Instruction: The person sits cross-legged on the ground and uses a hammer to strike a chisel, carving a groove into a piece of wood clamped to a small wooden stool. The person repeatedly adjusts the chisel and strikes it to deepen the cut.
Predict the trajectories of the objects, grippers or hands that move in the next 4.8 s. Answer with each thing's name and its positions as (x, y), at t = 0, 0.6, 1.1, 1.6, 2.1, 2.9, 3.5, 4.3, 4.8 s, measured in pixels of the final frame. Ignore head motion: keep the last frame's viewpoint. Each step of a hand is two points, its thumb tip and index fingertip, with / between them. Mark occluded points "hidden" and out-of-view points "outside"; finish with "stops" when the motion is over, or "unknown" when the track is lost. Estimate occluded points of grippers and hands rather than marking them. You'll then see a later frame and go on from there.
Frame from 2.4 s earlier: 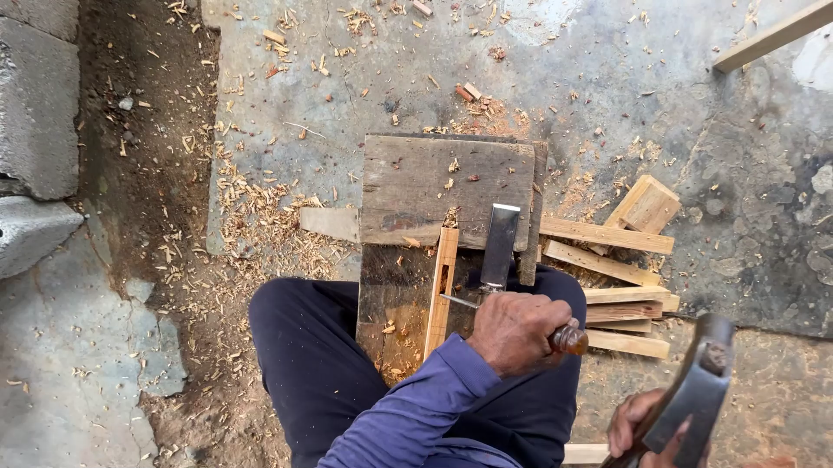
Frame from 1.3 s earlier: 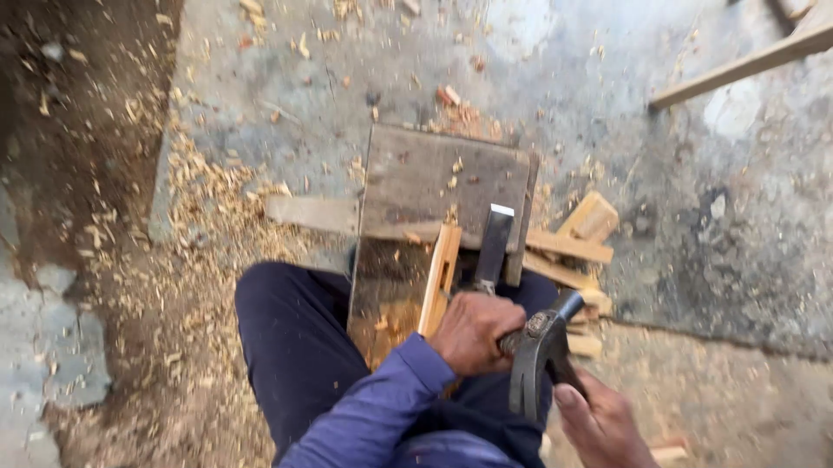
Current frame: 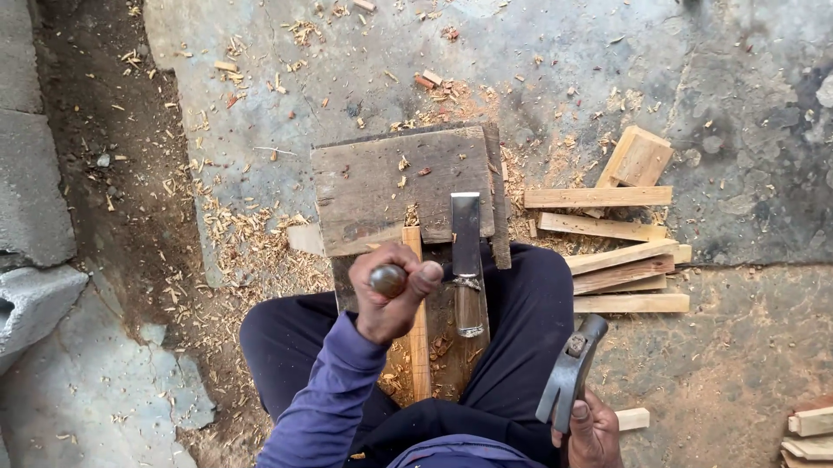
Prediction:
claw hammer: (570, 383) (576, 374) (457, 324) (580, 400) (575, 394) (582, 391) (575, 392) (577, 384) (556, 366)
narrow chisel with reddish-brown handle: (389, 278) (298, 351) (340, 381) (294, 373) outside (409, 259) (407, 271) outside (422, 426)
left hand: (429, 266)/(413, 279) (431, 274)/(414, 284) (474, 284)/(440, 292) (433, 191)/(413, 203) (475, 280)/(450, 270) (457, 141)/(439, 162) (457, 141)/(438, 155) (438, 290)/(437, 234) (465, 340)/(460, 338)
right hand: (578, 399)/(552, 384) (587, 393)/(564, 398) (480, 372)/(511, 361) (592, 420)/(560, 405) (590, 422)/(559, 411) (599, 417)/(569, 409) (590, 412)/(561, 407) (566, 410)/(559, 400) (534, 393)/(536, 380)

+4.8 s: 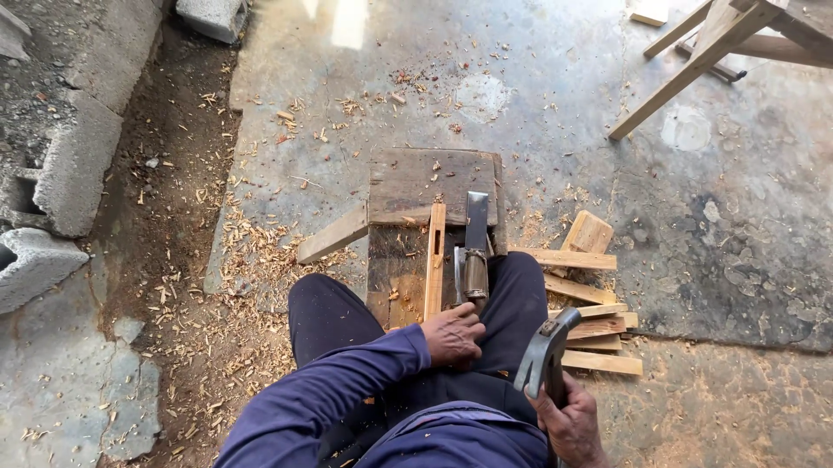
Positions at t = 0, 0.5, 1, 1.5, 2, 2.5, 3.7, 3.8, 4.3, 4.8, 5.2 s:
claw hammer: (548, 364) (522, 371) (519, 365) (524, 361) (616, 370) (558, 371) (582, 377) (582, 377) (572, 371) (570, 361) (539, 258)
narrow chisel with reddish-brown handle: (459, 306) (471, 332) stops
wide chisel with wooden handle: (476, 247) (478, 249) (491, 238) (475, 189) (476, 198) (484, 201) (493, 213) (494, 213) (501, 230) stops
left hand: (468, 354)/(463, 354) (472, 305)/(475, 301) (476, 261)/(504, 252) (485, 199)/(485, 161) (479, 201)/(478, 160) (509, 204)/(496, 186) (516, 222)/(497, 203) (516, 224)/(498, 205) (520, 238)/(505, 217) (518, 236)/(504, 216) (514, 240)/(505, 214)
right hand: (532, 389)/(532, 383) (511, 397)/(514, 395) (510, 392)/(510, 390) (514, 391)/(512, 387) (579, 378)/(576, 383) (527, 398)/(536, 397) (543, 399)/(550, 400) (543, 397)/(550, 399) (544, 394)/(545, 397) (567, 384)/(550, 383) (543, 284)/(529, 291)

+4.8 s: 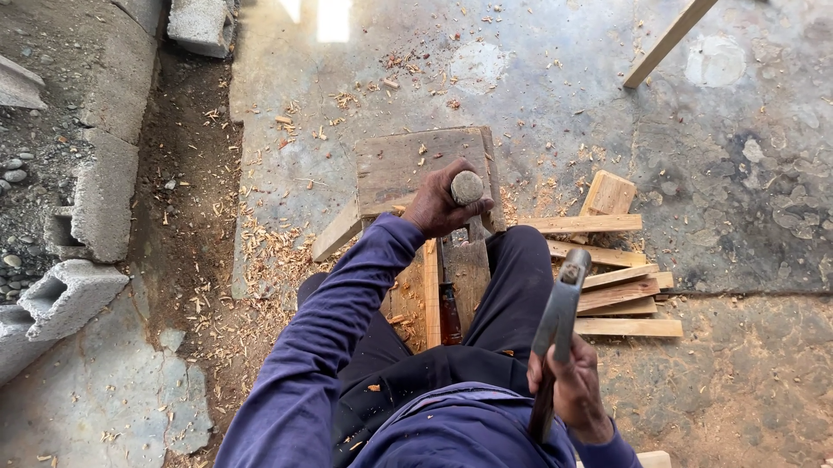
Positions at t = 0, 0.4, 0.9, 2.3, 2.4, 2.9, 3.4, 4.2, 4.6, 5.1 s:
claw hammer: (556, 325) (510, 222) (472, 210) (478, 204) (491, 195) (458, 208) (512, 250) (518, 253) (513, 249) (459, 197)
wide chisel with wooden handle: (461, 196) (458, 200) (442, 204) (443, 207) (443, 203) (434, 214) (455, 252) (420, 205) stops
left hand: (491, 204)/(475, 185) (488, 209)/(475, 183) (469, 214)/(461, 191) (475, 220)/(472, 196) (475, 214)/(471, 188) (461, 227)/(460, 205) (478, 252)/(473, 242) (449, 203)/(439, 199) (450, 204)/(442, 202) (456, 207)/(446, 188)
right hand: (553, 348)/(539, 349) (513, 248)/(507, 258) (482, 239)/(493, 246) (486, 239)/(499, 247) (488, 236)/(492, 240) (470, 239)/(498, 247) (513, 265)/(508, 283) (523, 271)/(510, 288) (517, 267)/(500, 280) (464, 232)/(476, 235)

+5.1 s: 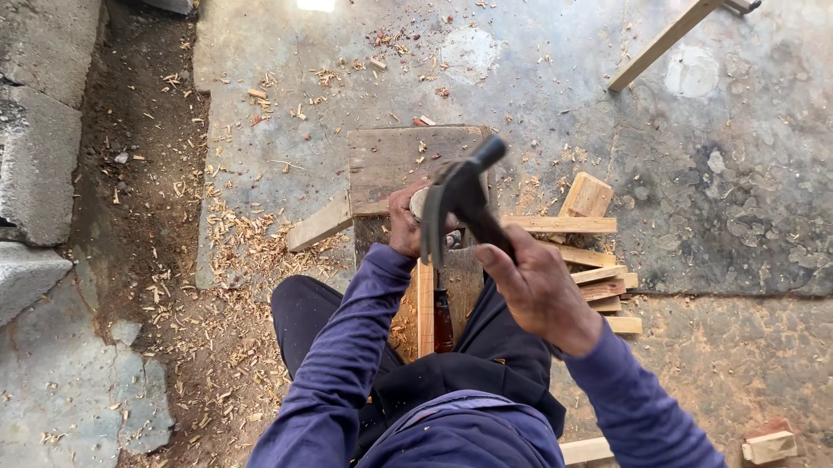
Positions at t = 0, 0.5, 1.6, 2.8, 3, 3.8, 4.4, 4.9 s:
claw hammer: (471, 208) (460, 200) (472, 217) (442, 212) (450, 199) (467, 210) (442, 225) (434, 230)
wide chisel with wooden handle: (420, 208) (418, 205) (411, 185) (410, 209) (408, 214) (412, 213) (408, 212) (406, 209)
left hand: (456, 212)/(445, 191) (456, 206)/(447, 196) (436, 181)/(430, 180) (452, 211)/(439, 206) (453, 217)/(438, 205) (451, 226)/(439, 206) (443, 218)/(435, 203) (441, 217)/(430, 212)
right hand: (480, 249)/(482, 247) (480, 232)/(488, 231) (483, 248)/(489, 266) (458, 243)/(484, 248) (459, 247)/(483, 251) (467, 255)/(482, 256) (450, 261)/(478, 255) (448, 269)/(480, 264)

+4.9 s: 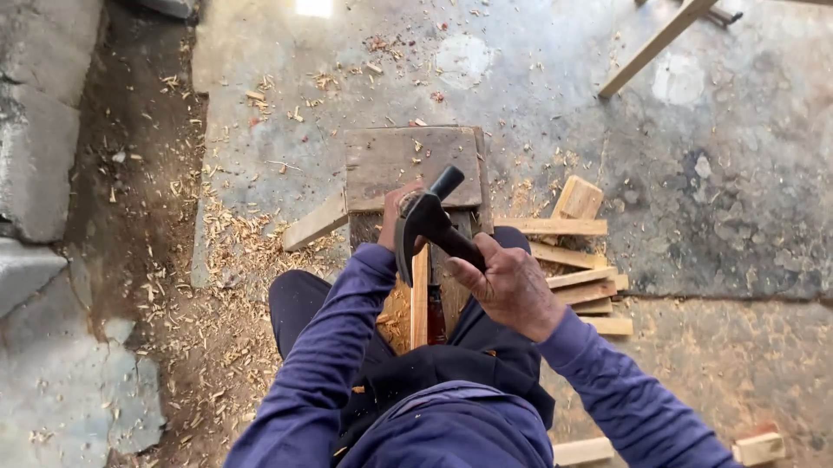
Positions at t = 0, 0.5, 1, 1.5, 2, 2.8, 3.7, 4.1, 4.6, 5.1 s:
claw hammer: (437, 230) (585, 343) (560, 376) (534, 370) (551, 371) (548, 320) (549, 318) (527, 282) (426, 231) (431, 220)
narrow chisel with reddish-brown handle: (435, 307) (435, 307) (435, 307) (444, 331) (506, 288) (402, 190) (411, 187) (413, 192) (410, 230) (412, 203)
wide chisel with wooden handle: (410, 209) (484, 200) (459, 235) (450, 231) stops
left hand: (442, 220)/(432, 214) (505, 208)/(509, 185) (460, 285)/(484, 276) (438, 333)/(436, 323) (522, 335)/(514, 271) (441, 212)/(420, 219) (456, 220)/(438, 224) (456, 226)/(441, 226) (452, 250)/(446, 242) (447, 249)/(443, 229)
right hand: (451, 268)/(481, 264) (589, 357)/(577, 371) (564, 392)/(550, 406) (536, 389)/(524, 400) (551, 392)/(538, 386) (533, 335)/(528, 347) (537, 337)/(528, 345) (526, 308)/(516, 300) (464, 277)/(443, 234) (459, 280)/(445, 232)

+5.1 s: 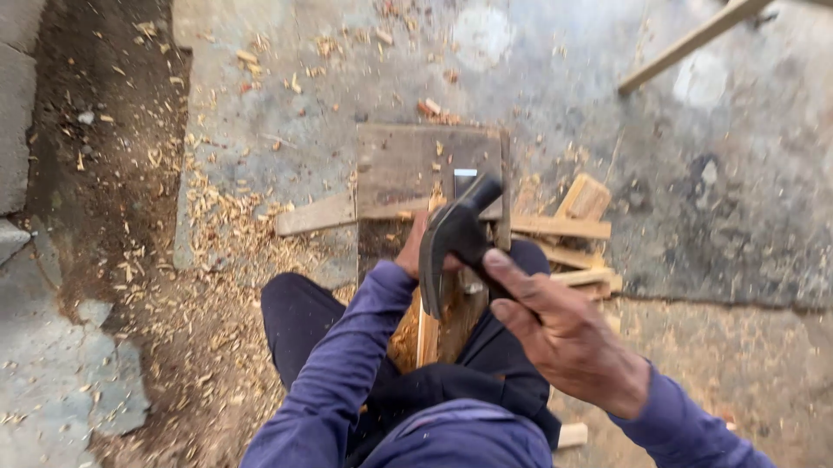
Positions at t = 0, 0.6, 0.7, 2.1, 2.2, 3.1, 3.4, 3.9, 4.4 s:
claw hammer: (466, 243) (542, 286) (554, 320) (568, 356) (584, 340) (531, 321) (534, 315) (535, 310) (523, 276)
narrow chisel with reddish-brown handle: (439, 219) (442, 180) (459, 204) (483, 251) (488, 266) (445, 213) (436, 240) (427, 241) (439, 256)
left hand: (470, 261)/(466, 233) (485, 146)/(470, 161) (501, 202)/(485, 209) (524, 255)/(497, 257) (531, 275)/(501, 268) (487, 201)/(463, 207) (473, 235)/(455, 246) (464, 237)/(445, 247) (477, 257)/(457, 260)
right hand: (492, 320)/(482, 262) (546, 328)/(556, 272) (555, 355)/(564, 306) (574, 396)/(583, 348) (585, 382)/(594, 331) (529, 366)/(537, 315) (544, 361)/(550, 312) (543, 352)/(550, 305) (547, 331)/(550, 272)

